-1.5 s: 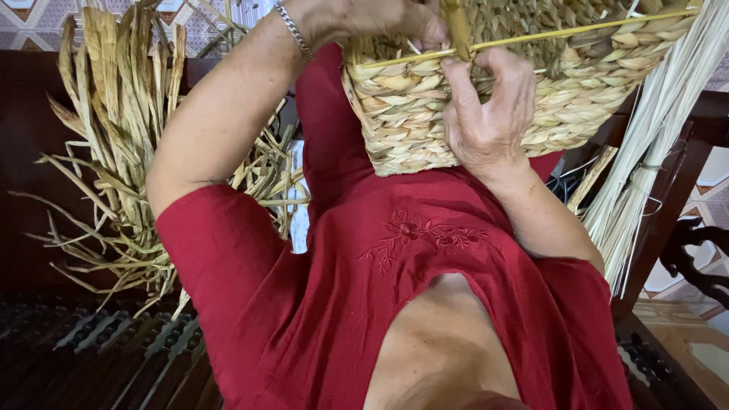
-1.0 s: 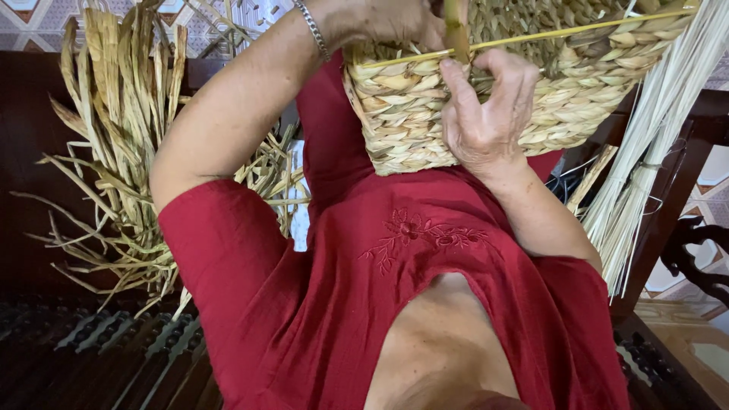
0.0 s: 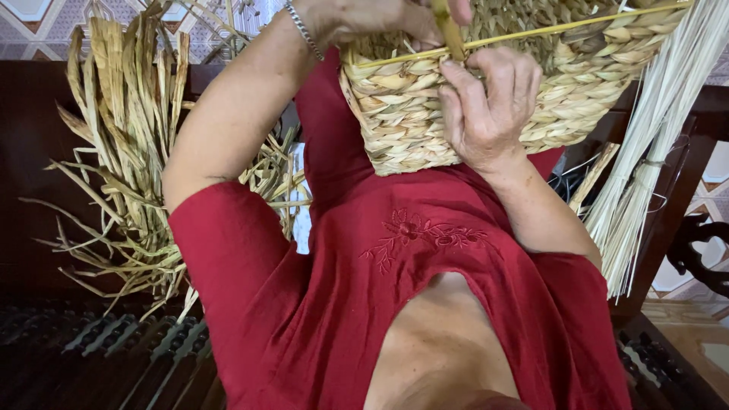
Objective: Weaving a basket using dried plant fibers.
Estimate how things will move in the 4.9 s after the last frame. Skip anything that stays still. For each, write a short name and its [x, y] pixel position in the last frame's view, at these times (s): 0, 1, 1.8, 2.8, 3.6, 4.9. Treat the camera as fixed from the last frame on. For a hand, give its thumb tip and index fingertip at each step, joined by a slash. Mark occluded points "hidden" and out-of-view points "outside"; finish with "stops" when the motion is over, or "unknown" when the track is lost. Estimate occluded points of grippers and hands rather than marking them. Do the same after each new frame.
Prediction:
woven fiber basket: [513, 59] [506, 71] [511, 77] [504, 77] [508, 79] [498, 82]
flat dried weaving strand: [447, 25] [455, 100] [463, 136] [448, 128] [433, 132] [216, 66]
left hand: [438, 53]/[458, 26] [453, 36]/[444, 36] [488, 69]/[487, 35] [440, 60]/[449, 38] [432, 73]/[447, 51] [367, 91]/[381, 84]
right hand: [441, 81]/[450, 67] [460, 163]/[479, 162] [473, 196]/[477, 190] [440, 139]/[449, 153] [433, 186]/[436, 170] [573, 134]/[634, 116]

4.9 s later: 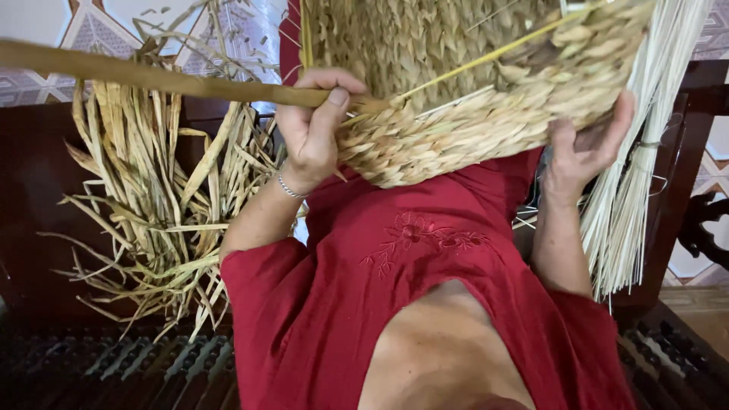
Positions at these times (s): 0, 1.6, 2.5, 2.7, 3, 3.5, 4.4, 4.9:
woven fiber basket: [473, 74] [499, 65] [492, 63] [492, 63] [497, 61] [496, 59] [508, 68] [509, 71]
flat dried weaving strand: [194, 85] [471, 41] [461, 43] [464, 42] [455, 41] [453, 38] [490, 148] [496, 171]
left hand: [340, 96]/[353, 88] [404, 10]/[408, 5] [475, 79]/[476, 53] [472, 83]/[476, 66] [472, 82]/[484, 59] [470, 80]/[482, 52] [486, 94]/[500, 57] [471, 75]/[480, 73]
right hand: [561, 119]/[621, 94] [491, 96]/[513, 92] [485, 91]/[506, 93] [485, 91]/[502, 91] [488, 91]/[497, 87] [484, 91]/[493, 95] [502, 199]/[507, 200] [505, 208]/[511, 210]

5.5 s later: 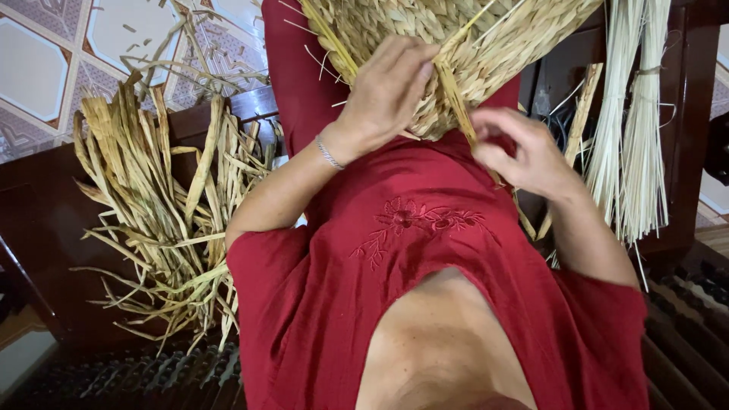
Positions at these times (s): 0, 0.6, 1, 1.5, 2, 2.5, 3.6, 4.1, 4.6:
woven fiber basket: [453, 36] [440, 39] [437, 40] [440, 40] [441, 39] [442, 37] [440, 37] [442, 36] [446, 34]
flat dried weaving strand: [467, 128] [467, 85] [465, 88] [446, 123] [449, 130] [457, 129] [401, 58] [386, 26] [406, 28]
left hand: [430, 72]/[436, 53] [423, 92]/[416, 74] [402, 102]/[395, 100] [418, 82]/[416, 56] [422, 88]/[429, 65] [433, 81]/[435, 63] [387, 62]/[399, 51] outside/[315, 15] [330, 15]/[333, 15]
right hand: [476, 147]/[471, 125] [459, 86]/[467, 69] [436, 76]/[448, 64] [437, 103]/[450, 117] [444, 120]/[449, 125] [455, 74]/[457, 64] [444, 68]/[446, 35] [443, 67]/[425, 62] [449, 66]/[438, 58]

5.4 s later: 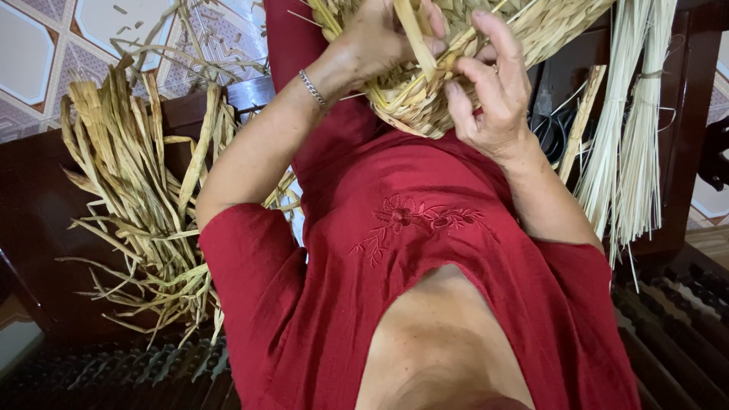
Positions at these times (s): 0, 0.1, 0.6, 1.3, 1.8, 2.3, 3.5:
flat dried weaving strand: [412, 28] [412, 28] [409, 29] [408, 39] [438, 58] [470, 120] [447, 114]
left hand: [441, 46]/[437, 31] [443, 53]/[438, 38] [434, 54]/[437, 30] [435, 62]/[441, 47] [431, 46]/[438, 37] [428, 63]/[440, 52] [435, 81]/[427, 75]
right hand: [456, 73]/[461, 63] [452, 76]/[462, 61] [443, 66]/[463, 59] [443, 67]/[464, 61] [470, 95]/[480, 100] [502, 168]/[511, 166] [441, 124]/[457, 136]

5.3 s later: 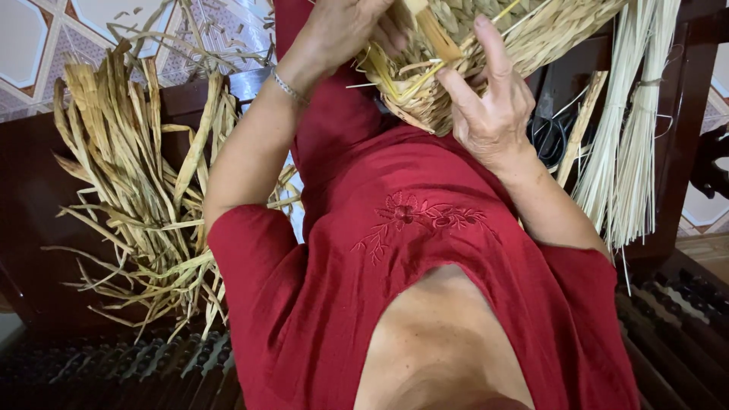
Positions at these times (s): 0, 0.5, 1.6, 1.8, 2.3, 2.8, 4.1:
flat dried weaving strand: [433, 28] [412, 36] [415, 45] [414, 47] [423, 41] [425, 59] [451, 119]
left hand: outside/[403, 26] [423, 55]/[425, 23] [432, 67]/[456, 26] [429, 63]/[456, 28] [436, 61]/[443, 50] [433, 68]/[449, 46] [439, 91]/[435, 75]
right hand: [459, 76]/[443, 67] [462, 76]/[446, 65] [440, 75]/[463, 65] [438, 75]/[459, 66] [442, 74]/[458, 66] [454, 95]/[467, 96] [455, 156]/[459, 141]

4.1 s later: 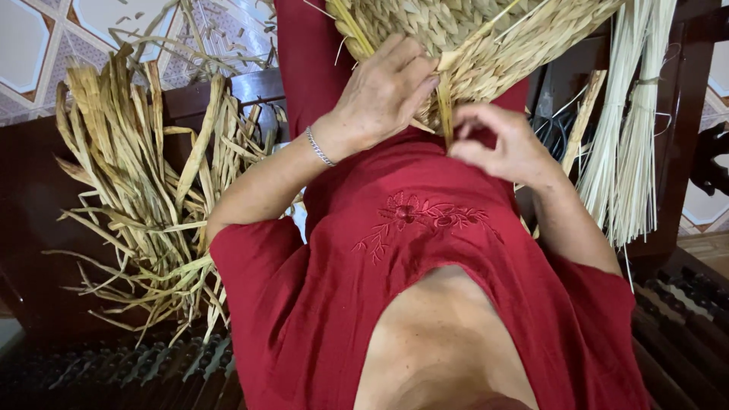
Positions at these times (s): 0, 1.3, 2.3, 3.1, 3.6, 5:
flat dried weaving strand: [447, 114] [416, 157] hidden [410, 54] [412, 54] [434, 55]
left hand: [434, 86]/[430, 70] [434, 103]/[435, 85] unknown
right hand: [451, 152]/[456, 137] [428, 144]/[439, 147] [440, 99]/[417, 88] [445, 96]/[426, 84] [446, 91]/[427, 83] [434, 87]/[444, 88]

